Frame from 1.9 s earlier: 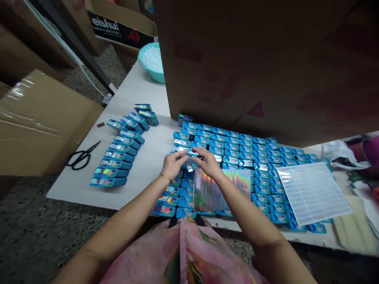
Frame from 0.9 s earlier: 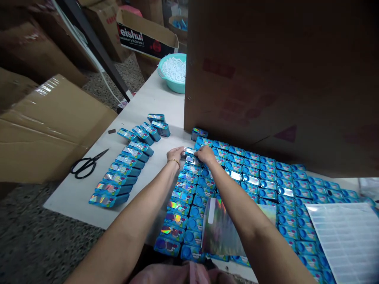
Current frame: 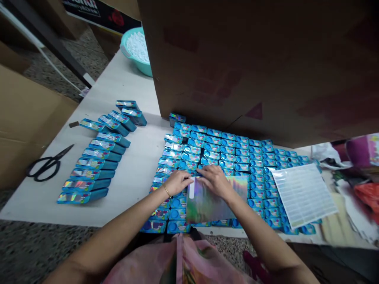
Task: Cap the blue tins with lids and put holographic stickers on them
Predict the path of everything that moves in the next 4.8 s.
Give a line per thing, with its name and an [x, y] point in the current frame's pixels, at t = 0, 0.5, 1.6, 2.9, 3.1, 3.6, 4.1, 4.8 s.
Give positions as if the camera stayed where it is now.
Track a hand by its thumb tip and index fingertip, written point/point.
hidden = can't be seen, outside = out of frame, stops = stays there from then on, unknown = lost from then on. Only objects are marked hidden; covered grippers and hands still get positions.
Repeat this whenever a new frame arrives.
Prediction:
holographic sticker sheet: [217, 198] [217, 195] [209, 202] stops
holographic sticker strip: hidden hidden [170, 173] [165, 184] [166, 164] [172, 152] [171, 144] [174, 137]
left hand: [195, 181]/[192, 182] [193, 176]/[191, 181] [164, 173]/[164, 170] [167, 189]/[170, 183] [162, 175]/[164, 175] [163, 151]/[167, 153] [165, 142]/[165, 144] [172, 129]/[170, 130]
right hand: [202, 177]/[196, 168] [205, 186]/[199, 183] [173, 183]/[173, 174] [167, 181]/[169, 183] [176, 159]/[177, 162] [180, 150]/[181, 152] [181, 142]/[181, 143] [184, 132]/[182, 134]

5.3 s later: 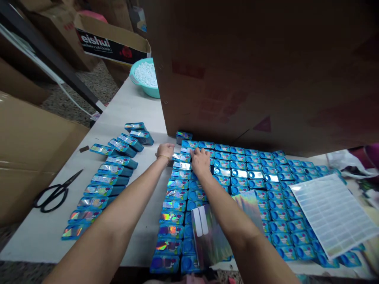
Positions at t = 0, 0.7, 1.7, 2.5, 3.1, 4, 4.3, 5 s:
holographic sticker sheet: [226, 227] [228, 223] [221, 224] [221, 224] [230, 228] [246, 224] stops
blue tin: [165, 264] [165, 264] [165, 264] [165, 264] [165, 264] hidden hidden [105, 256]
blue tin: [168, 246] [168, 246] [168, 246] [168, 246] [168, 246] hidden hidden [113, 233]
blue tin: [171, 230] [171, 230] [171, 230] [171, 230] hidden hidden hidden [118, 218]
blue tin: [182, 158] [182, 158] [182, 158] [182, 158] [182, 158] [176, 168] [143, 160] [152, 157]
blue tin: [187, 151] [187, 151] [187, 151] [187, 151] [187, 151] [187, 151] [187, 151] [177, 153]
blue tin: [189, 144] [189, 144] [189, 144] [189, 144] [189, 144] [189, 144] [189, 144] [171, 145]
blue tin: [184, 136] [184, 136] [184, 136] [184, 136] [184, 136] [184, 136] [184, 136] [168, 136]
left hand: [177, 145]/[177, 146] [206, 204]/[201, 210] [182, 146]/[178, 142] unknown
right hand: [194, 155]/[189, 152] [212, 209]/[204, 201] [194, 144]/[192, 146] [195, 147]/[191, 143] [213, 207]/[209, 195] [160, 191]/[166, 171] [124, 180]/[134, 160] [151, 145]/[162, 134]

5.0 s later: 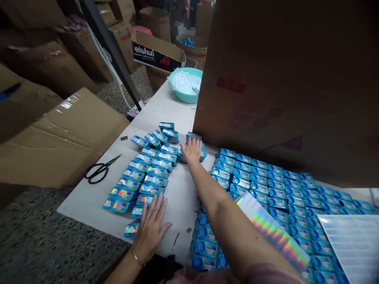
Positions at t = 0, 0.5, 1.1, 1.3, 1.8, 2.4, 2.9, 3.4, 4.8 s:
holographic sticker sheet: [269, 233] [258, 240] [276, 238] [278, 240] [278, 255] [275, 257] [275, 257] [275, 257] [280, 263]
holographic sticker strip: hidden hidden hidden hidden [263, 231] [201, 264] [203, 257] [205, 256] hidden
blue tin: [134, 229] [145, 226] stops
blue tin: [141, 211] [149, 209] stops
blue tin: [199, 155] [191, 149] stops
blue tin: [195, 146] [186, 140] stops
left hand: [169, 220]/[168, 200] [188, 231]/[194, 215] [259, 212]/[254, 206] [257, 210]/[251, 207] [244, 214]/[243, 205] [200, 267]/[196, 246] [198, 266]/[195, 246] [196, 259]/[193, 244] [246, 220]/[245, 219]
right hand: [180, 143]/[191, 135] [251, 183]/[248, 174] [265, 211]/[260, 206] [268, 218]/[261, 210] [298, 250]/[289, 249] [216, 274]/[214, 272] [214, 272]/[212, 269] [220, 280]/[216, 265] [294, 265]/[286, 257]

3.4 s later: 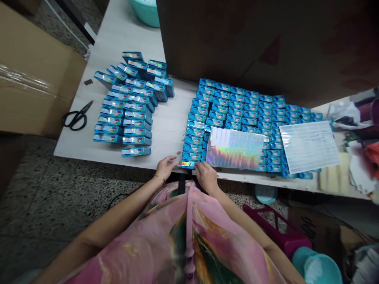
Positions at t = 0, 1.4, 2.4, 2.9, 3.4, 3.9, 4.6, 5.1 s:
holographic sticker strip: hidden hidden [242, 149] [185, 164] [179, 165] [180, 163] [186, 157] [188, 156]
left hand: [179, 162]/[177, 157] [216, 133]/[216, 133] [214, 139]/[216, 135] [176, 163]/[179, 163] [173, 164]/[175, 161] [174, 163]/[171, 157] [181, 152]/[177, 148] [183, 153]/[178, 149]
right hand: [197, 168]/[195, 163] [244, 145]/[240, 144] [249, 154]/[247, 152] [194, 165]/[194, 164] [186, 164]/[186, 164] [190, 163]/[189, 164] [194, 156]/[194, 158] [196, 158]/[196, 155]

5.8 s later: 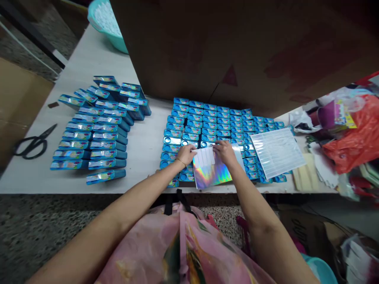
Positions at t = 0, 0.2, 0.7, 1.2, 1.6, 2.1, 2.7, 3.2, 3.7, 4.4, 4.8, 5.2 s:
holographic sticker strip: hidden hidden hidden hidden [205, 160] [166, 168] [168, 166] hidden hidden hidden [168, 166] [168, 166]
holographic sticker strip: hidden hidden hidden hidden hidden hidden hidden hidden hidden [182, 161] [166, 158] [165, 157]
left hand: [196, 153]/[197, 148] [196, 149]/[196, 149] [193, 150]/[195, 145] [197, 168]/[200, 159] [193, 163]/[195, 156] [159, 169]/[157, 165] [160, 165]/[157, 161] [195, 156]/[195, 145] [203, 151]/[202, 152] [177, 163]/[176, 156] [159, 157]/[156, 150] [159, 155]/[157, 150]
right hand: [215, 149]/[212, 145] [218, 153]/[214, 149] [229, 159]/[223, 158] [216, 156]/[214, 156] [216, 160]/[213, 161] [174, 168]/[173, 168] [174, 168]/[174, 164] [217, 156]/[215, 147] [227, 162]/[224, 160] [191, 159]/[190, 162] [171, 157]/[172, 159] [171, 156]/[171, 157]

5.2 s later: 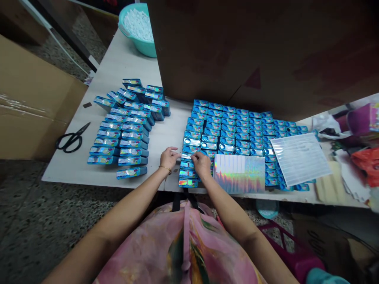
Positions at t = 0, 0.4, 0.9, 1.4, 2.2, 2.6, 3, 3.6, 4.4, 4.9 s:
holographic sticker strip: hidden hidden hidden [253, 170] [190, 155] [187, 149] [189, 148] hidden hidden hidden
left hand: [181, 154]/[178, 149] [178, 154]/[178, 150] [225, 157]/[223, 151] [223, 151]/[222, 152] [186, 153]/[182, 147] [183, 146]/[179, 140] [179, 146]/[179, 144] [223, 159]/[223, 148] [224, 150]/[221, 151] [225, 150]/[223, 148]
right hand: [192, 156]/[192, 157] [196, 162]/[192, 156] [253, 157]/[249, 150] [262, 167]/[258, 166] [198, 153]/[197, 154] [195, 148]/[194, 149] [198, 153]/[195, 147] [253, 160]/[252, 154] [249, 155]/[246, 149] [279, 161]/[275, 162]

